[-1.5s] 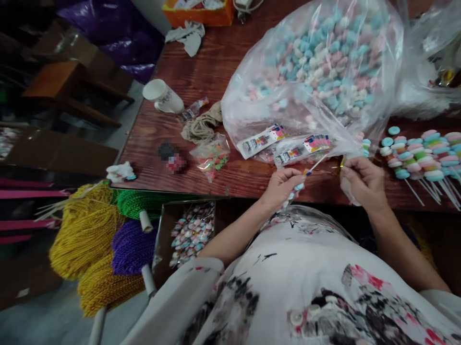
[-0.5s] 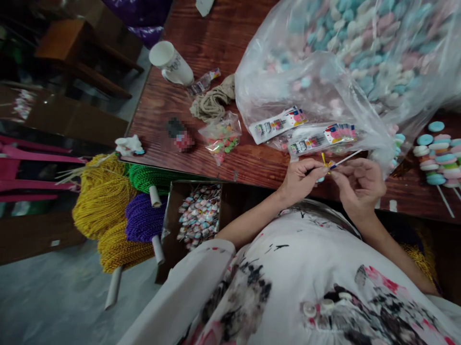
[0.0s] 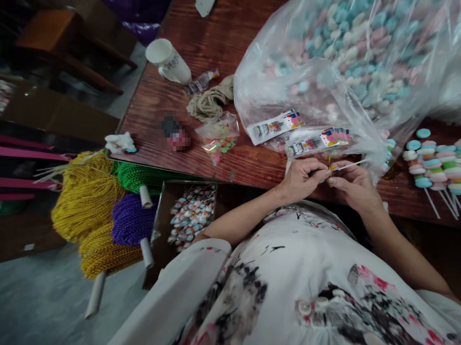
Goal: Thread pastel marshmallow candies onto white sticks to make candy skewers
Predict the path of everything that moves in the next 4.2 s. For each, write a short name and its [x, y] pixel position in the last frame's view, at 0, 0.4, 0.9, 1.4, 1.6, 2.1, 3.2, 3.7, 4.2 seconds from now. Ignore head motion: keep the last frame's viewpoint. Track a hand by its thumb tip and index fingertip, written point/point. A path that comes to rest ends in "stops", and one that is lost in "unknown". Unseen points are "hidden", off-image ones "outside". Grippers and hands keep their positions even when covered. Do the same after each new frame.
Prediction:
wrapped marshmallow skewer: [323, 174] [324, 179] [310, 204] [309, 203] [306, 197] [290, 143] [298, 160] [297, 175] hidden
gold twist tie: [330, 165] [330, 168] [332, 203] hidden hidden hidden hidden hidden hidden
left hand: [333, 173]/[331, 180] [332, 176]/[330, 182] [332, 214]/[328, 210] [326, 221]/[330, 209] [319, 209]/[340, 186] [310, 168]/[351, 143] [304, 114]/[317, 145] [304, 181]/[308, 172] [210, 205]/[208, 200]
right hand: [327, 180]/[330, 171] [331, 179]/[330, 178] [342, 219]/[331, 223] [332, 208]/[329, 213] [327, 203]/[325, 209] [320, 160]/[317, 159] [323, 165]/[315, 164] [307, 165]/[307, 169] [281, 198]/[276, 197]

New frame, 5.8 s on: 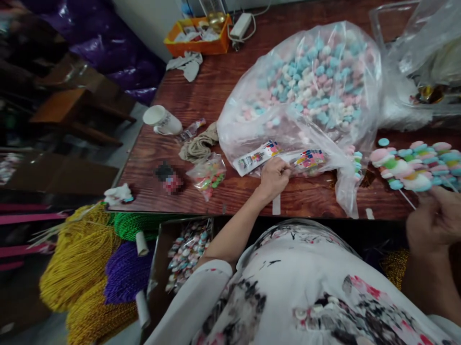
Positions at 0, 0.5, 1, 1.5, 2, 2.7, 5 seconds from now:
pastel marshmallow skewer: [398, 169] [341, 174] [327, 176] [324, 177] [322, 182] [316, 182] [299, 192]
clear printed candy wrapper: [300, 160] [302, 166] [294, 172] [290, 172] [290, 174] [292, 177] [300, 191]
left hand: [288, 169]/[290, 172] [286, 172]/[288, 174] [287, 173]/[286, 174] [287, 173]/[288, 176] [288, 174]/[285, 178] [289, 176]/[287, 179] [318, 201]/[315, 194]
right hand: [413, 194]/[414, 186] [371, 195]/[366, 188] [361, 194]/[356, 188] [361, 191]/[354, 185] [362, 195]/[351, 191] [352, 193]/[344, 190] unknown

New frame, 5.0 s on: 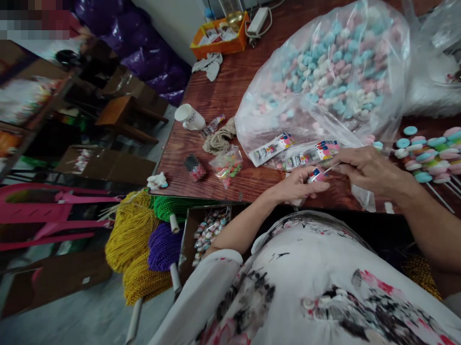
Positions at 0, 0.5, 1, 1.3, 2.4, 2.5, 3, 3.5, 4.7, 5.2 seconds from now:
pastel marshmallow skewer: [308, 180] [305, 188] [309, 192] [300, 202] [286, 221] [294, 210] [284, 196] [286, 196] [297, 197] [297, 196]
clear printed candy wrapper: [310, 179] [305, 188] [309, 192] [300, 202] [286, 221] [294, 210] [284, 196] [286, 196] [297, 197] [297, 196]
gold twist tie: hidden hidden hidden hidden hidden hidden hidden [337, 164] [296, 181] [296, 182]
left hand: [327, 188]/[325, 183] [311, 172]/[311, 178] [309, 177]/[317, 175] [311, 185]/[311, 191] [307, 216]/[301, 223] [306, 214]/[305, 218] [291, 185]/[292, 186] [294, 183]/[293, 183] [304, 187]/[308, 188] [303, 186]/[304, 190]

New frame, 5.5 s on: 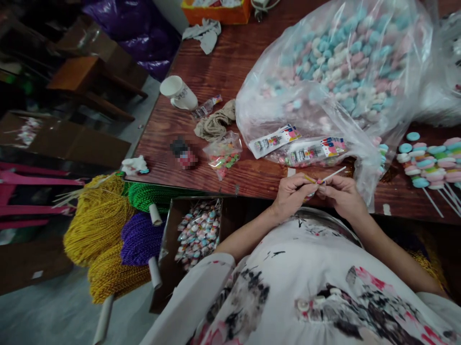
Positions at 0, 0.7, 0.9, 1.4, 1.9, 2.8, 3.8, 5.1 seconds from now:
pastel marshmallow skewer: [308, 193] [301, 217] [300, 219] [307, 205] [314, 160] [309, 177] hidden hidden
clear printed candy wrapper: [308, 193] [301, 217] [300, 219] [307, 205] [314, 160] [309, 177] hidden hidden
gold twist tie: [310, 178] [326, 208] [325, 212] [331, 219] [334, 180] hidden hidden hidden
left hand: [319, 186]/[321, 191] [326, 226]/[322, 222] [323, 232]/[322, 220] [307, 182]/[298, 177] unknown
right hand: [319, 190]/[320, 189] [338, 228]/[327, 231] [337, 233]/[327, 235] [336, 221]/[331, 226] [335, 176]/[338, 183] [318, 173]/[320, 178] [414, 186]/[408, 185] [459, 144]/outside

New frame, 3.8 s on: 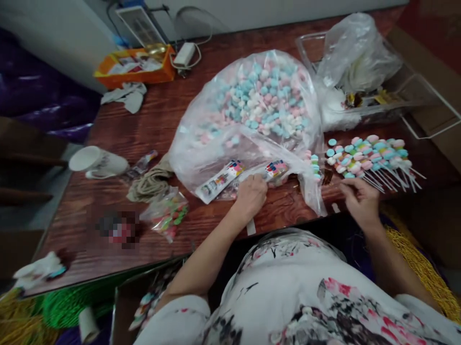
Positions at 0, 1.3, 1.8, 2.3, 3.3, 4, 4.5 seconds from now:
pastel marshmallow skewer: hidden hidden hidden hidden [342, 156] [301, 203] [301, 205]
clear printed candy wrapper: [265, 173] [265, 173] [265, 173] [265, 173] [262, 184] [267, 206] [268, 209]
left hand: [259, 188]/[261, 186] [257, 189]/[261, 183] [256, 188]/[260, 186] [254, 188]/[258, 190] [254, 191]/[255, 193] [264, 207]/[265, 209] [266, 212]/[267, 214]
right hand: [342, 188]/[339, 187] [358, 145]/[365, 147] [362, 140]/[364, 145] [344, 113]/[366, 123] [374, 163]/[368, 155] [336, 208]/[323, 205] [328, 215]/[321, 211]

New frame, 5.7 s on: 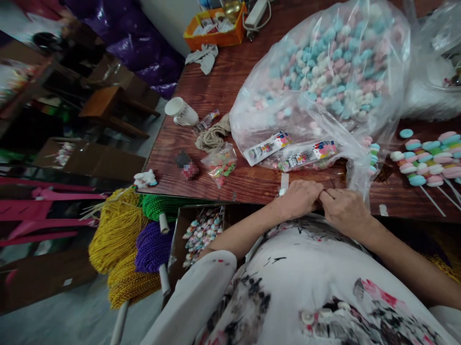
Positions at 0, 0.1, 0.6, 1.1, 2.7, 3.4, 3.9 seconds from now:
pastel marshmallow skewer: hidden hidden [299, 187] [305, 187] [286, 210] [286, 226] [298, 204]
clear printed candy wrapper: hidden hidden [299, 187] [305, 187] [286, 210] [285, 225] [299, 203]
left hand: [314, 200]/[317, 196] [312, 197]/[315, 194] [312, 180]/[317, 163] [316, 173]/[314, 180] [309, 201]/[300, 209] [311, 219]/[299, 225] [306, 203]/[306, 211]
right hand: [328, 198]/[324, 201] [327, 195]/[323, 197] [341, 179]/[330, 183] [327, 161]/[319, 168] [314, 188]/[312, 194] [316, 211]/[310, 215] [334, 198]/[329, 197]

